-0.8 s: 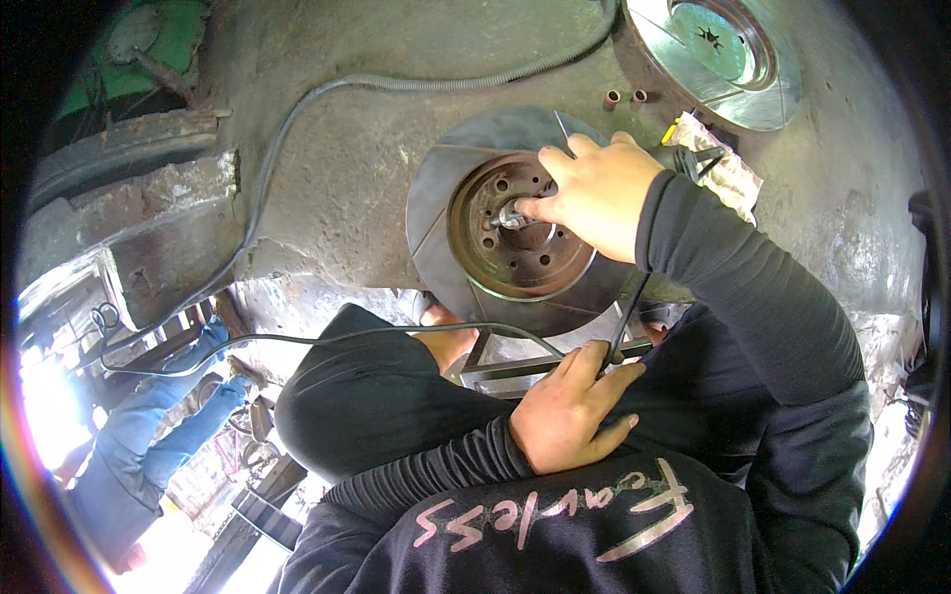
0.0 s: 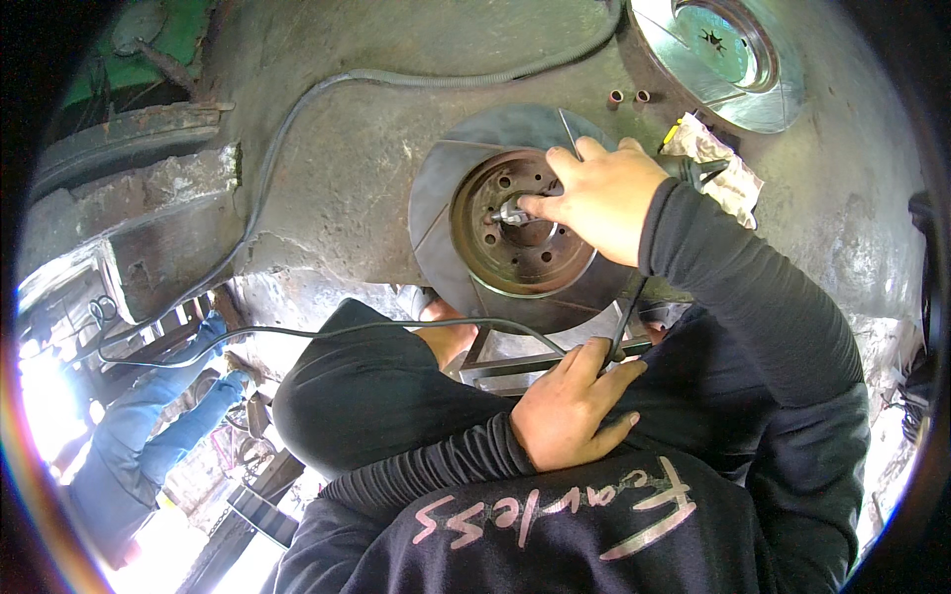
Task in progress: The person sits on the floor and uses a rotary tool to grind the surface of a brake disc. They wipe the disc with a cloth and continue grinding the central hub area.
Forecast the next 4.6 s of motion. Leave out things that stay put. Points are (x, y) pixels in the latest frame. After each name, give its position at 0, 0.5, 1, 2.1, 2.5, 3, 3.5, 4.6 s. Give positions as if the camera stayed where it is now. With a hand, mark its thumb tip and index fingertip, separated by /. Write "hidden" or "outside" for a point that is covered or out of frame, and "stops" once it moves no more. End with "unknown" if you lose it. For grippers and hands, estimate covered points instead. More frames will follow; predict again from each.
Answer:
corded rotary grinder: (603, 189) (606, 199) (603, 191) (604, 192) (610, 201) (613, 209) (618, 188) (616, 203)
right hand: (574, 214)/(537, 198) (580, 221)/(539, 208) (577, 209)/(531, 196) (580, 215)/(536, 195) (571, 221)/(550, 207) (594, 225)/(543, 208) (588, 207)/(544, 185) (574, 225)/(547, 204)

